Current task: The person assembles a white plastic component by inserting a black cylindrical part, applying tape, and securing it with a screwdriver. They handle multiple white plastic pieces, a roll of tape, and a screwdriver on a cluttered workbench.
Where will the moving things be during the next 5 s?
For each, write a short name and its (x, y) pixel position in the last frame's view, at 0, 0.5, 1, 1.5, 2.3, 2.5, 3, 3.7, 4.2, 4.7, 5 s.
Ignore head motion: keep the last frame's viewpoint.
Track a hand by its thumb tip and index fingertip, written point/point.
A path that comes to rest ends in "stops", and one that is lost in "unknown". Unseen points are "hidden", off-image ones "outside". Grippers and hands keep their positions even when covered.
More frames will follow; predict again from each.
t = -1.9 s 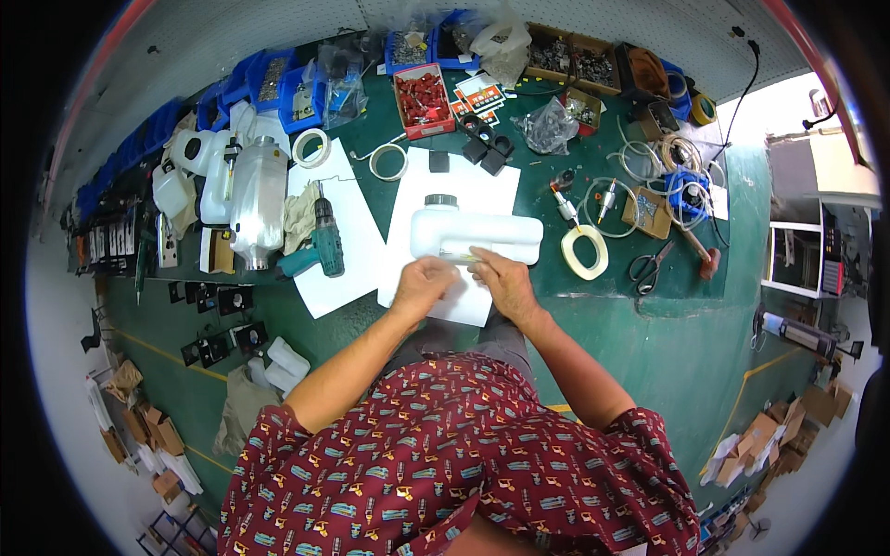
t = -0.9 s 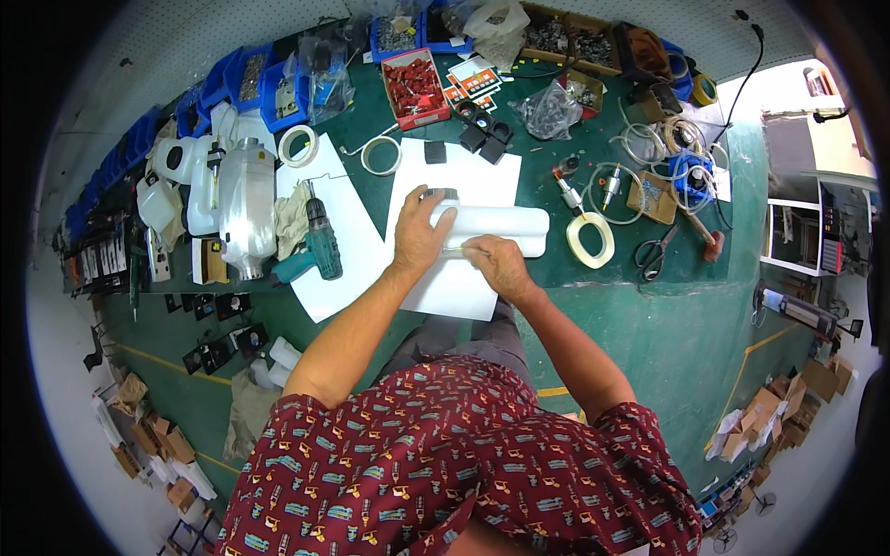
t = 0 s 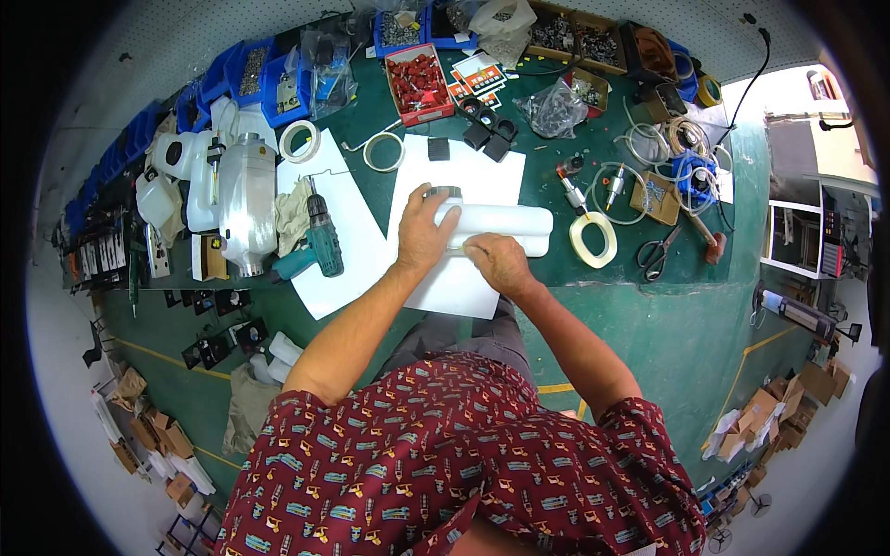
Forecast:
left hand: (456, 212)/(444, 193) (456, 212)/(444, 192) (456, 212)/(444, 192) (456, 212)/(444, 194) (460, 215)/(446, 195) (459, 216)/(445, 194) (458, 215)/(445, 195) (459, 217)/(445, 196) (458, 219)/(444, 196) (453, 209)/(441, 187) (408, 220)/(399, 209)
right hand: (470, 251)/(469, 247) (470, 251)/(467, 249) (471, 250)/(468, 248) (472, 252)/(465, 254) (466, 253)/(463, 255) (470, 255)/(470, 259) (466, 253)/(468, 259) (465, 256)/(465, 260) (461, 254)/(460, 263) (491, 237)/(498, 232) (568, 203)/(580, 187)

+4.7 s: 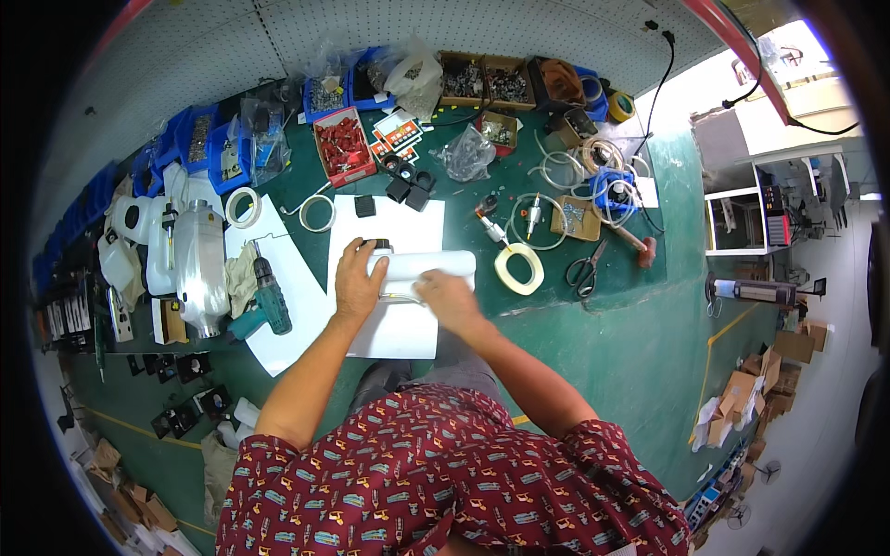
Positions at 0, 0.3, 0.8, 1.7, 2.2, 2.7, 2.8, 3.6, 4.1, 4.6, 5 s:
small silver fuel pump: (492, 228) (495, 230) (478, 252) (444, 294) (444, 292) (431, 298) (432, 292) (566, 275) (599, 254) (583, 282) (457, 305)
black-handled scissors: (584, 272) (584, 272) (584, 272) (584, 272) (584, 272) (584, 272) (584, 272) (584, 272) (571, 281) (533, 312) (408, 347)
left hand: (384, 261)/(372, 241) (345, 275)/(336, 265) (405, 293)/(410, 297) (410, 283)/(416, 293) (408, 282)/(417, 293) (409, 289)/(417, 297) (407, 291)/(415, 298) (450, 324)/(449, 330) (493, 327)/(489, 328) (509, 326)/(511, 319) (428, 366)/(422, 361)
right hand: (422, 283)/(429, 278) (494, 242)/(505, 226) (476, 264)/(477, 241) (458, 292)/(452, 280) (459, 290)/(455, 280) (445, 297)/(441, 282) (443, 297)/(441, 283) (547, 281)/(539, 270) (584, 258)/(594, 263) (549, 280)/(555, 282) (430, 309)/(435, 306)

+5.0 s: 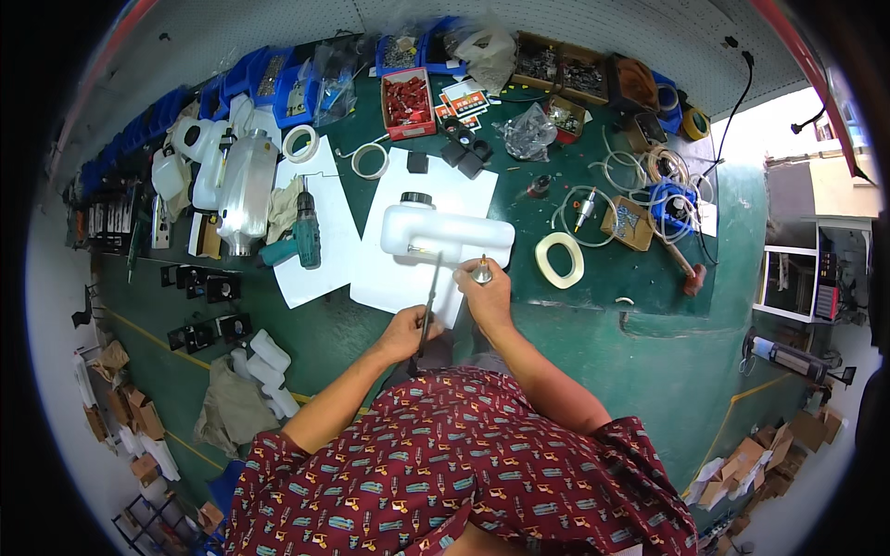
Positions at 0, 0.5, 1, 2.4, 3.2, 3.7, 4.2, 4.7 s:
small silver fuel pump: (483, 272) (480, 262) (479, 262) (539, 270) (511, 229) (496, 226) (500, 230) (501, 235)
black-handled scissors: (428, 309) (428, 300) (435, 289) (364, 240) (361, 250) stops
black rubber mounting sleeve: (417, 163) (417, 163) (417, 163) (417, 163) (437, 170) (442, 199) (468, 214) (468, 221)
left hand: (443, 332)/(439, 327) (429, 326)/(431, 323) (426, 317)/(436, 311) (365, 247)/(354, 246) (422, 175)/(426, 154) (412, 187)/(456, 187) (450, 201)/(474, 193) (451, 194)/(481, 190)
right hand: (457, 274)/(463, 272) (458, 261)/(463, 260) (457, 263)/(463, 262) (536, 277)/(537, 255) (504, 249)/(512, 214) (499, 251)/(501, 218) (504, 253)/(516, 218) (511, 258)/(518, 225)

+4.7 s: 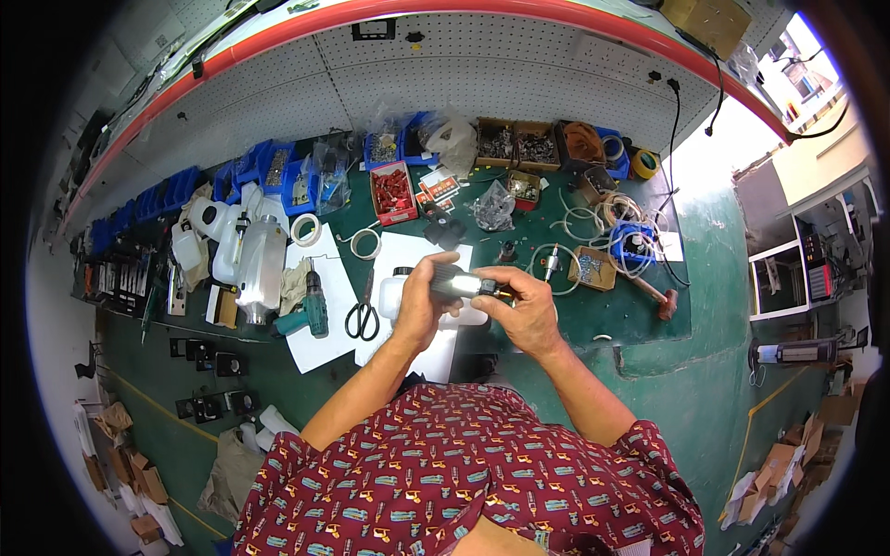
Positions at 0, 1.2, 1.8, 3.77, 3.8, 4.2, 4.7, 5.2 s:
small silver fuel pump: (469, 285) (483, 292) (462, 292) (597, 311) (596, 310) (600, 315) (583, 307) (583, 307)
black rubber mounting sleeve: (445, 279) (458, 284) (450, 277) (593, 314) (591, 313) (601, 318) (581, 307) (581, 307)
white double-sided tape roll: (306, 229) (306, 229) (306, 229) (306, 229) (306, 229) (306, 229) (327, 219) (359, 297)
left hand: (429, 258)/(453, 255) (430, 263)/(471, 254) (459, 301)/(440, 261) (381, 270)/(380, 263) (372, 274)/(370, 268) (329, 260)/(325, 250) (344, 240)/(332, 240) (378, 338)/(380, 316)
right hand: (478, 301)/(480, 275) (475, 303)/(482, 279) (482, 291)/(471, 286) (586, 312)/(605, 306) (583, 312)/(603, 305) (596, 330)/(614, 322) (566, 321)/(571, 314) (383, 306)/(383, 276)

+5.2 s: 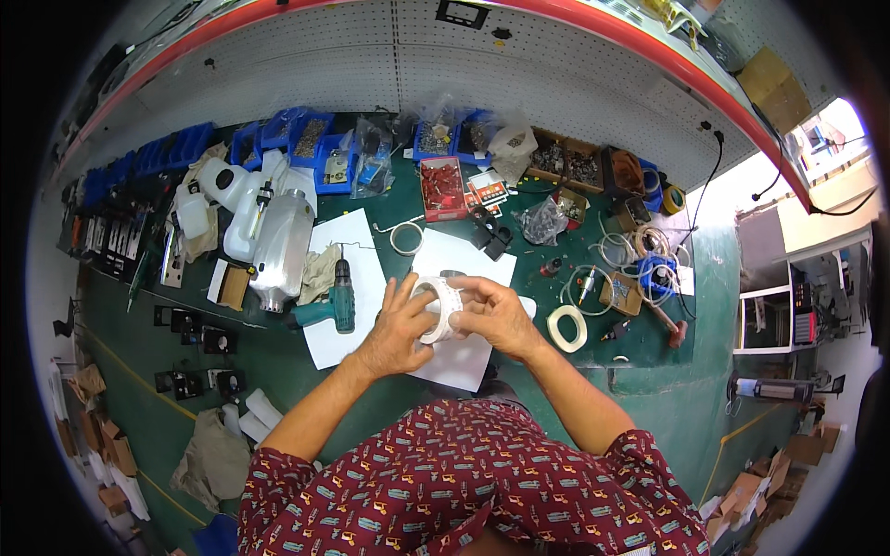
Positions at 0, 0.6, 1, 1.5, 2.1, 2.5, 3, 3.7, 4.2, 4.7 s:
white double-sided tape roll: (434, 309) (449, 317) (447, 322) (434, 325) (377, 282) stops
piece of double-sided tape: hidden hidden hidden (467, 341) (474, 326) (461, 319) (485, 330) (491, 322) (480, 324) (511, 347)
left hand: (428, 347)/(433, 324) (453, 347)/(450, 335) (457, 345)/(451, 340) (429, 331)/(427, 332) (465, 311)/(471, 319) (455, 304)/(458, 311) (476, 322)/(478, 325) (486, 327)/(487, 332) (475, 315)/(476, 321) (496, 347)/(507, 355)
right hand: (453, 318)/(448, 284) (476, 328)/(479, 322) (477, 338)/(483, 319) (498, 332)/(501, 330) (496, 344)/(481, 327) (489, 351)/(469, 330) (489, 338)/(487, 329) (495, 338)/(498, 336) (508, 347)/(511, 306) (513, 352)/(511, 343)

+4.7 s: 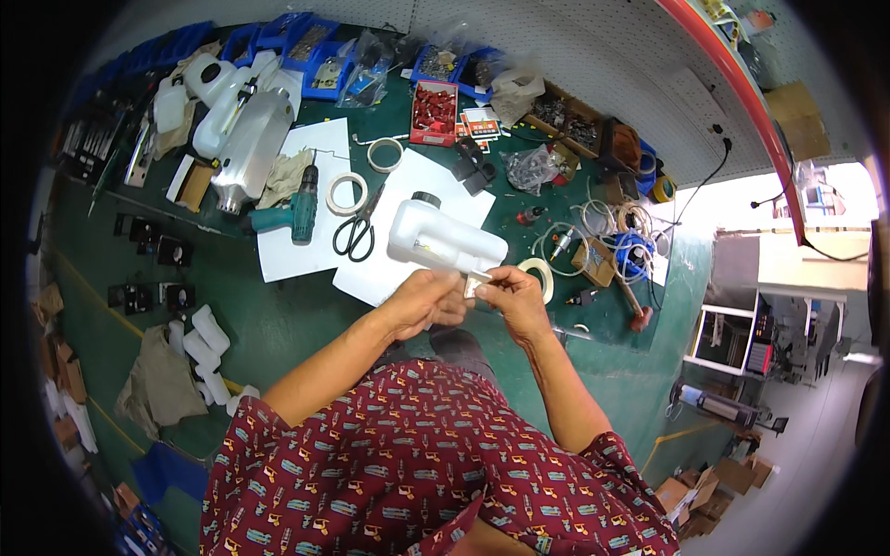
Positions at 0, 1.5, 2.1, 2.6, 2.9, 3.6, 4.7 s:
white plastic tank with black cap: (446, 238) (432, 235) stops
piece of double-sided tape: (476, 284) (463, 255) (459, 260) (461, 262) (463, 261) (458, 259) (454, 264)
left hand: (460, 280)/(469, 293) (460, 263)/(460, 269) (460, 263)/(461, 271) (459, 263)/(459, 267) (461, 268)/(461, 267) (462, 261)/(462, 272) (456, 263)/(457, 278)
right hand: (478, 289)/(477, 279) (476, 254)/(476, 217) (467, 255)/(476, 220) (474, 255)/(474, 218) (476, 254)/(473, 216) (466, 257)/(473, 220) (461, 260)/(468, 229)

